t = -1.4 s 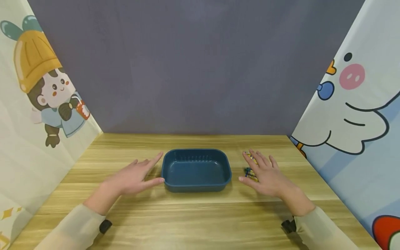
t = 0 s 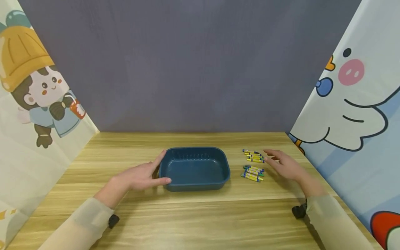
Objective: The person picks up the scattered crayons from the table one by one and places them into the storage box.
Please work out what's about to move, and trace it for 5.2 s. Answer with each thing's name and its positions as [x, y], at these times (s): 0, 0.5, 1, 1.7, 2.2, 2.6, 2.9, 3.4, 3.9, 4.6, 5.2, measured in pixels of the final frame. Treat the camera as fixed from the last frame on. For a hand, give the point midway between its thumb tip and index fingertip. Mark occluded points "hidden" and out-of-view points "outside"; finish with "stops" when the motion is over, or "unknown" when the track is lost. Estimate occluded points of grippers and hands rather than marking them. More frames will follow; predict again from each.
blue crayon with yellow wrapper: [251, 151] [251, 151] [250, 151] [251, 152] [251, 150] [240, 153] [227, 152] [199, 153] [180, 156] [178, 167] [178, 164]
right hand: [267, 155] [260, 151] [254, 151] [254, 152] [253, 150] [242, 153] [228, 152] [200, 153] [180, 156] [177, 167] [179, 164]

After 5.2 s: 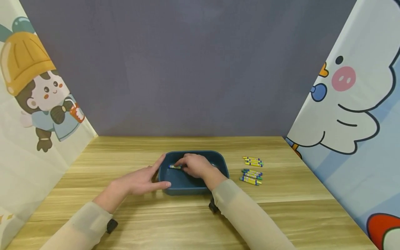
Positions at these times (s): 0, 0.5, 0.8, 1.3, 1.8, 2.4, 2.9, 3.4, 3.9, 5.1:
orange-yellow crayon: [251, 158] [251, 158] [251, 158] [251, 158] [251, 158] [251, 158] [251, 158] [251, 158] [251, 158] [259, 157]
right hand: [179, 168] [179, 167] [179, 167] [179, 167] [179, 167] [178, 166] [178, 164] [216, 151] [253, 154] [265, 157]

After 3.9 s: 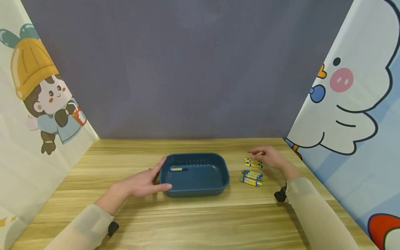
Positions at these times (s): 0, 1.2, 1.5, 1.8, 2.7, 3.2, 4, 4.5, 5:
orange-yellow crayon: [251, 160] [260, 158] [260, 158] [258, 155] [213, 154] [183, 165] [178, 171] stops
right hand: [253, 155] [265, 158] [266, 159] [263, 156] [219, 156] [189, 165] [181, 172] stops

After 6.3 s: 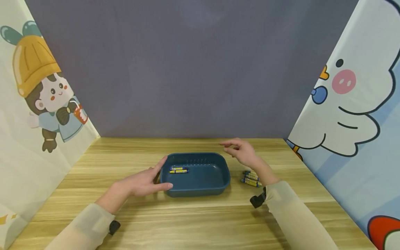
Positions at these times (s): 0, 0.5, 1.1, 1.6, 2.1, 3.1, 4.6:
light yellow crayon: [255, 162] [255, 162] [255, 162] [257, 161] [257, 162] [254, 156] [182, 166]
right hand: [224, 148] [260, 153] [261, 160] [263, 160] [264, 162] [259, 157] [187, 167]

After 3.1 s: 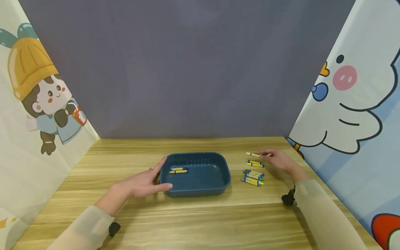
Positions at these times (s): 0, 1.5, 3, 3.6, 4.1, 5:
light yellow crayon: [254, 155] [182, 167] [179, 176] stops
right hand: [259, 156] [187, 167] [182, 176] [183, 168] [207, 154] [257, 160]

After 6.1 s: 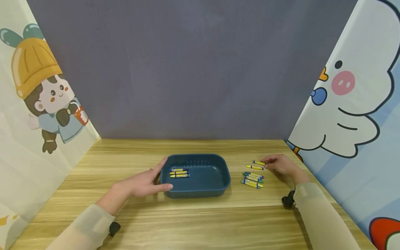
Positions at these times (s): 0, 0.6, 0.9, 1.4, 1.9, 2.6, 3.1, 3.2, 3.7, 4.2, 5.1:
green crayon with yellow wrapper: [261, 163] [250, 155] [236, 154] [212, 160] [192, 169] [181, 176] [180, 179] stops
right hand: [266, 165] [255, 157] [241, 156] [217, 162] [195, 170] [182, 174] [182, 179] [183, 179] [183, 181] [183, 180] [183, 175]

